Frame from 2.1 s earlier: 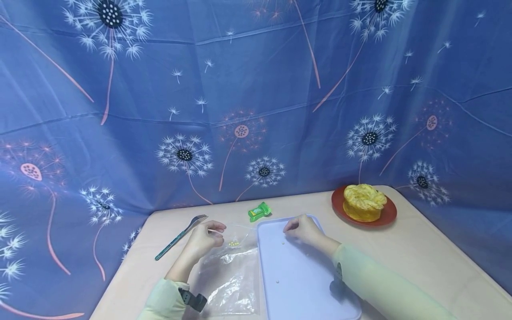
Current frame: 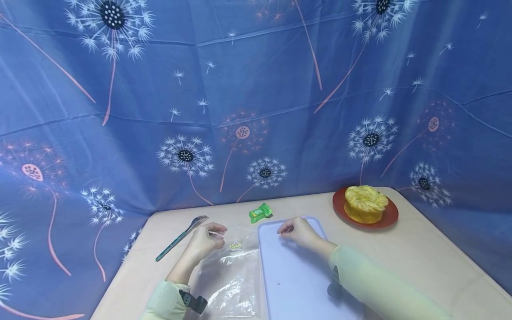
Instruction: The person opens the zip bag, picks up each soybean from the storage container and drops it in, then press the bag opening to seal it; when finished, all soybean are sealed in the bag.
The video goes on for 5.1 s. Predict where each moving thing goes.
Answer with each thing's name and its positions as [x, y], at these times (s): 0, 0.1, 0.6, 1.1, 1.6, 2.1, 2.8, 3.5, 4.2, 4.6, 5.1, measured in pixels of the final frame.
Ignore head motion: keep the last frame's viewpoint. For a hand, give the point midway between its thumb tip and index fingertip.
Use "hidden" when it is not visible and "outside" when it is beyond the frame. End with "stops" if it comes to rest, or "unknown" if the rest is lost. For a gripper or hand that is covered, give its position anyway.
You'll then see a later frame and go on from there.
soybean: [284, 245] [284, 245] [282, 244] [279, 235] [259, 227] [241, 232] hidden hidden hidden hidden hidden
soybean: hidden hidden hidden hidden hidden hidden hidden [306, 233] [307, 233] [303, 228] [274, 226]
right hand: [285, 237] [286, 241] [288, 248] [284, 238] [264, 228] [246, 233] [260, 224] [306, 227] [314, 235] [310, 231] [279, 228]

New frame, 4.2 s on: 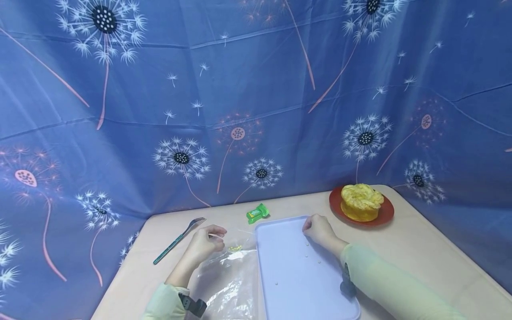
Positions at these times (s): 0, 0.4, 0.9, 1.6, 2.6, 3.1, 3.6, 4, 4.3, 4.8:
soybean: [304, 232] [300, 227] [271, 226] [244, 233] hidden hidden hidden hidden hidden hidden
soybean: [276, 284] [276, 284] [276, 284] [276, 284] [276, 284] [276, 284] [276, 284] [276, 284] [274, 282] [256, 245]
right hand: [311, 235] [307, 230] [276, 227] [249, 235] [263, 235] [276, 271] [280, 287] [280, 288] [279, 284] [261, 247]

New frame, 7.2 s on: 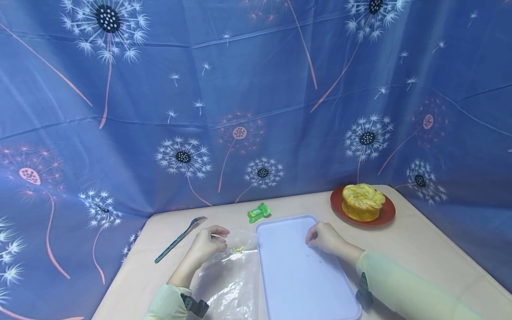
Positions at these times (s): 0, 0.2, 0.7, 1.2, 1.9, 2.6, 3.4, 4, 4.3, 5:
soybean: [307, 244] [307, 244] [293, 231] [253, 228] [239, 238] hidden hidden hidden hidden hidden
soybean: [306, 255] [306, 255] hidden hidden hidden hidden [306, 253] [295, 246] [270, 238] [242, 238]
right hand: [313, 247] [314, 247] [298, 234] [259, 231] [245, 241] [294, 227] [313, 258] [301, 250] [275, 241] [246, 240]

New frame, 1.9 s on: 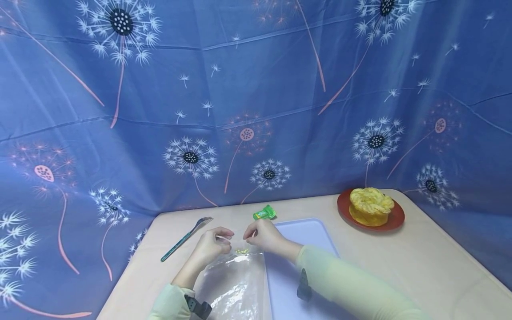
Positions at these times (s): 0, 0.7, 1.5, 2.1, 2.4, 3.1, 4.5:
soybean: hidden hidden [312, 257] [301, 249] [276, 240] [247, 239] hidden
right hand: [251, 242] [300, 230] [319, 262] [307, 253] [281, 243] [251, 242] [328, 260]

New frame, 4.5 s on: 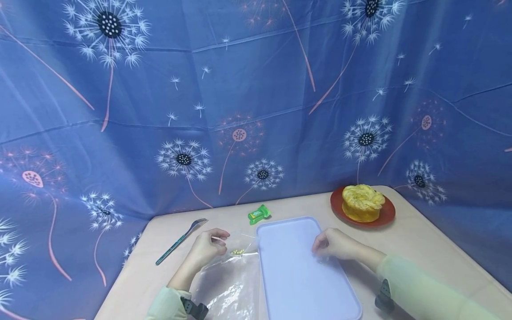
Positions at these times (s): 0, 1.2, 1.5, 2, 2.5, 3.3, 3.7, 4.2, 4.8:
soybean: [320, 261] [301, 245] [278, 239] [246, 236] hidden hidden hidden hidden hidden
left hand: [229, 245] [229, 246] [229, 246] [228, 247] [227, 247] [226, 244] [215, 236] [209, 238] [223, 226]
right hand: [321, 257] [306, 248] [283, 241] [251, 239] [250, 228] [255, 241] [254, 236] [255, 234] [248, 233]

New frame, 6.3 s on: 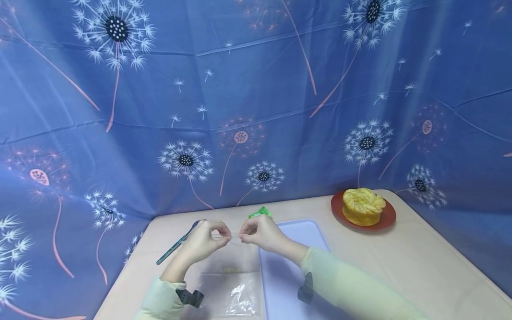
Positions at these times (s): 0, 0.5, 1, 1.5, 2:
left hand: [233, 241] [222, 244] [212, 246] [199, 246] [194, 239]
right hand: [245, 240] [248, 239] [251, 238] [252, 237] [254, 233]

